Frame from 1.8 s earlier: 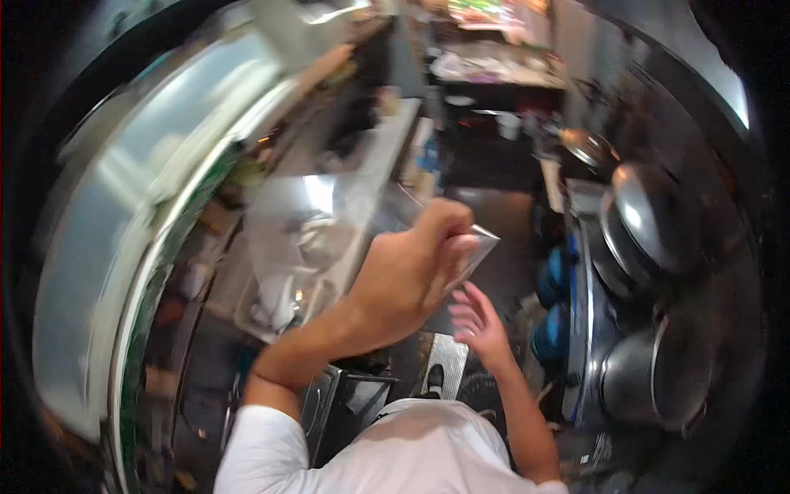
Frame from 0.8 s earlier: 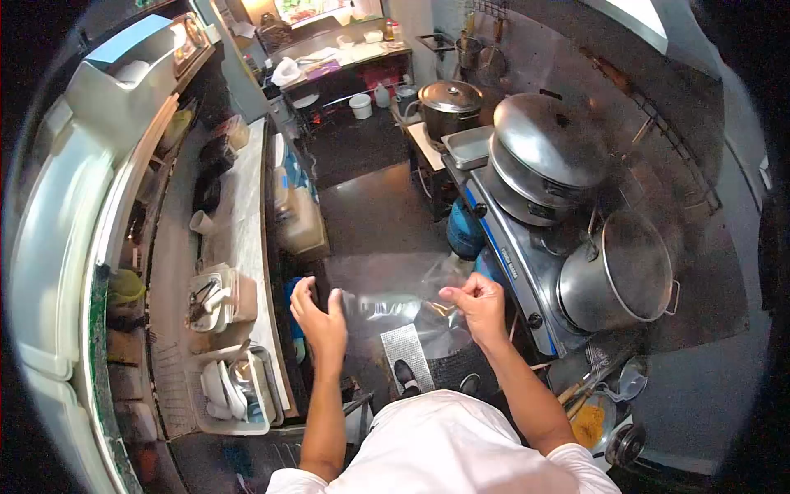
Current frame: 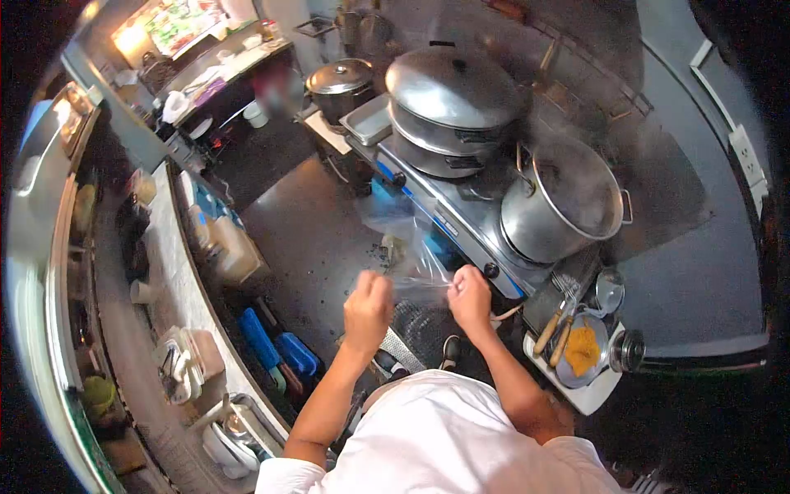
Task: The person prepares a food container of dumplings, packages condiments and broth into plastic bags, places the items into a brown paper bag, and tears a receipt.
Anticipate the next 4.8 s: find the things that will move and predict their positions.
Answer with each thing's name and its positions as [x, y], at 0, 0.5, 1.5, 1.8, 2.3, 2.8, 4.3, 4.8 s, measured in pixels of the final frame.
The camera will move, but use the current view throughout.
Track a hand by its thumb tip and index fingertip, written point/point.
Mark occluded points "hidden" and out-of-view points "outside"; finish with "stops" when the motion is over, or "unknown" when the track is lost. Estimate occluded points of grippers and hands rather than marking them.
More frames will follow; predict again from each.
clear plastic bag: [413, 253] [430, 305] [482, 296] [450, 286] [429, 267] [412, 270] [620, 148] [621, 120]
translucent plastic measuring cup: [609, 291] [609, 291] [603, 299] [613, 292] [623, 176] [581, 173] [647, 150] [665, 88]
left hand: [385, 293]/[387, 287] [397, 282]/[392, 284] [470, 288]/[465, 298] [425, 283]/[429, 286] [406, 273]/[402, 266] [384, 280]/[380, 268] [660, 121]/[654, 119] [644, 61]/[641, 58]
right hand: [453, 282]/[460, 283] [472, 308]/[470, 324] [591, 310]/[598, 322] [616, 306]/[618, 310] [652, 195]/[651, 194] [600, 192]/[602, 189] [671, 133]/[669, 135] [677, 113]/[677, 111]

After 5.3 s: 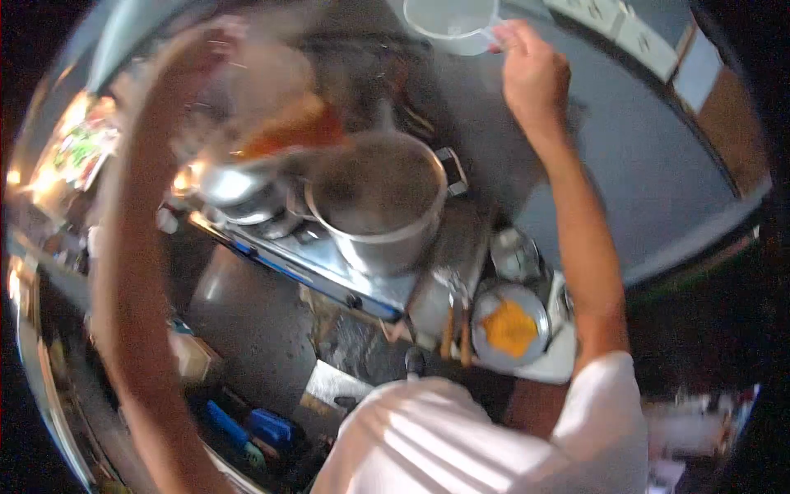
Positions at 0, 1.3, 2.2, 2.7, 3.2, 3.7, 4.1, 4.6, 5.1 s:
clear plastic bag: [278, 105] [190, 328] [154, 388] [135, 346] [118, 292] [106, 259] [87, 227] [81, 205] [81, 194]
translucent plastic measuring cup: [452, 20] [507, 258] [507, 258] hidden hidden hidden hidden hidden hidden
round metal pot lid: [509, 327] [534, 333] [368, 187] [352, 186] hidden hidden hidden hidden hidden
orange cloth: [509, 327] [533, 327] [364, 182] [348, 184] hidden hidden hidden hidden hidden
left hand: [226, 55]/[238, 40] [145, 328]/[143, 315] [136, 388]/[136, 378] [121, 348]/[122, 340] [103, 291]/[104, 287] [96, 264]/[99, 266] [79, 224]/[80, 223] [90, 206]/[77, 205] [85, 193]/[87, 192]
right hand: [506, 31]/[497, 31] [549, 333]/[553, 322] [383, 170]/[381, 158] [354, 157]/[361, 141] [134, 285]/[134, 291] [112, 241]/[114, 239] [87, 233]/[86, 218] [73, 203]/[74, 202] [68, 187]/[69, 185]

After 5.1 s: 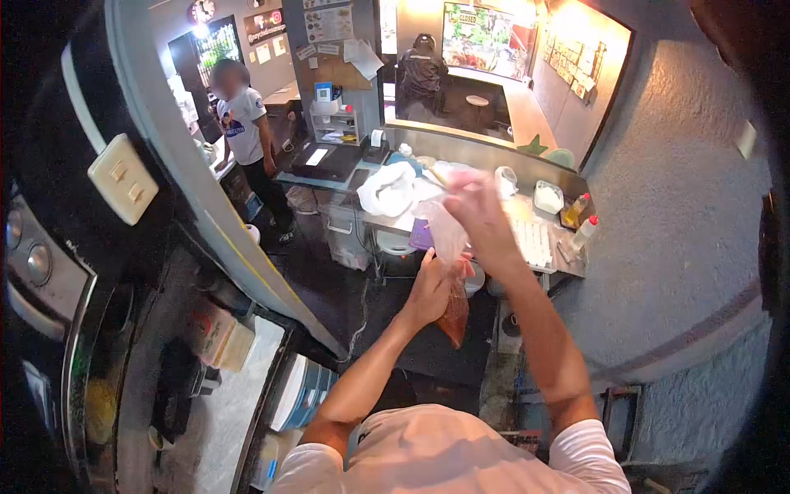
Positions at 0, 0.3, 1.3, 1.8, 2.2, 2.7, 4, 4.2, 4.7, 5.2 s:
clear plastic bag: [452, 284] [432, 246] [342, 167] [299, 123] [241, 155] [204, 179] [178, 211] stops
left hand: [459, 269]/[466, 269] [443, 224]/[451, 225] [339, 166]/[339, 166] [287, 107]/[289, 105] [236, 153]/[235, 151] [204, 183]/[205, 182] [176, 213]/[176, 215] [173, 209]/[174, 212] stops
right hand: [454, 197]/[461, 179] [451, 206]/[434, 193] [349, 157]/[358, 164] [291, 111]/[292, 122] [234, 149]/[243, 151] [205, 175]/[204, 174] [175, 209]/[175, 209] stops

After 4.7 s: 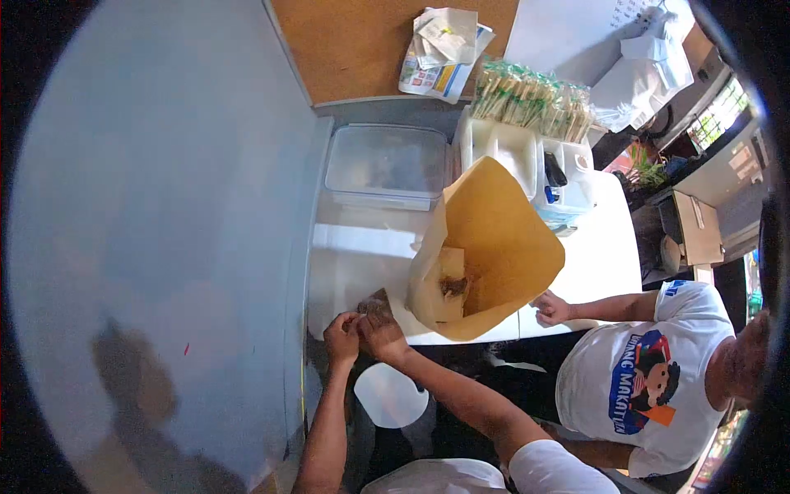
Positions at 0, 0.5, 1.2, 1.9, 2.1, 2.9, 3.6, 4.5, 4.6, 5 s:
clear plastic bag: [374, 310] [373, 310] [371, 318] [368, 326] [369, 325] [363, 322] [355, 319] [442, 380] [468, 343] [485, 255]
brown paper bag: [484, 249] [484, 249] [484, 249] [484, 249] [484, 249] [484, 249] [484, 249] [484, 249] [484, 249] [475, 268]
left hand: [354, 320]/[355, 316] [356, 311]/[356, 309] [365, 316]/[366, 311] [357, 318]/[361, 312] [357, 320]/[361, 313] [362, 321]/[359, 313] [365, 321]/[358, 317] [420, 414]/[353, 418] [443, 388]/[332, 374] [424, 295]/[398, 268]
right hand: [362, 335]/[361, 316] [366, 328]/[363, 311] [361, 331]/[363, 317] [361, 333]/[365, 323] [361, 320]/[366, 314] [352, 319]/[353, 305] [354, 311]/[364, 313] [453, 367]/[438, 342] [562, 261]/[538, 245] [527, 235]/[490, 230]

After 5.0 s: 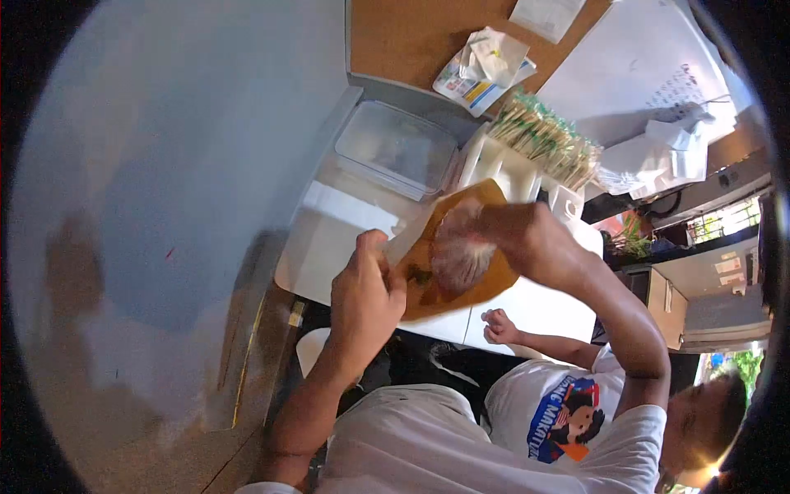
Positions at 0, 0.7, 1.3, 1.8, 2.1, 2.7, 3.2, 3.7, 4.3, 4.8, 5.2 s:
clear plastic bag: [459, 251] [441, 257] [442, 269] stops
brown paper bag: [444, 266] [465, 259] [465, 276] [466, 288] [460, 281] [452, 264] [449, 273] [462, 275] [461, 294] [461, 294] [461, 301]
left hand: [397, 268]/[383, 239] [397, 261]/[393, 241] [396, 261]/[395, 242] [395, 271]/[395, 248] [398, 277]/[396, 255] [414, 278]/[410, 262] [414, 290]/[410, 268] [390, 269]/[385, 257] [391, 274]/[389, 259] [391, 265]/[391, 255] [398, 273]/[396, 265]
right hand: [499, 247]/[470, 232] [456, 290]/[451, 288] [505, 307]/[499, 293] [503, 325]/[495, 322] [473, 284]/[474, 281] [449, 311]/[450, 309] [443, 314]/[444, 310] [447, 318]/[447, 312] [497, 346]/[487, 326] [495, 351]/[489, 336] [445, 280]/[441, 276]

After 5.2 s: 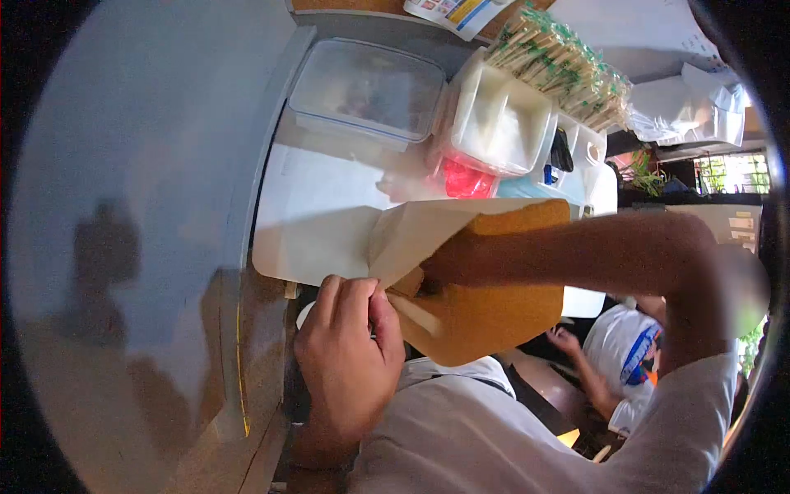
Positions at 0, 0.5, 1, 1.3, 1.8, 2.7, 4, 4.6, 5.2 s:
brown paper bag: [469, 284] [464, 278] [464, 271] [466, 271] [472, 247] [472, 247] [498, 228] [495, 242] [540, 309]
brown paper food box: [409, 282] [410, 276] [408, 283] [415, 264] [442, 268] [531, 281] hidden hidden hidden
left hand: [378, 299]/[374, 288] [381, 289]/[377, 283] [394, 284]/[390, 276] [388, 285]/[383, 274] [386, 288]/[373, 255] [474, 268]/[454, 272] [445, 283]/[439, 267] [430, 233]/[430, 221] [455, 229]/[449, 214]
right hand: [448, 264]/[441, 257] [435, 256]/[432, 249] [436, 257]/[434, 249] [434, 255]/[434, 247] [473, 288]/[470, 271] [599, 348]/[638, 301] [499, 300]/[499, 253] [484, 238]/[474, 216] [542, 390]/[563, 368]

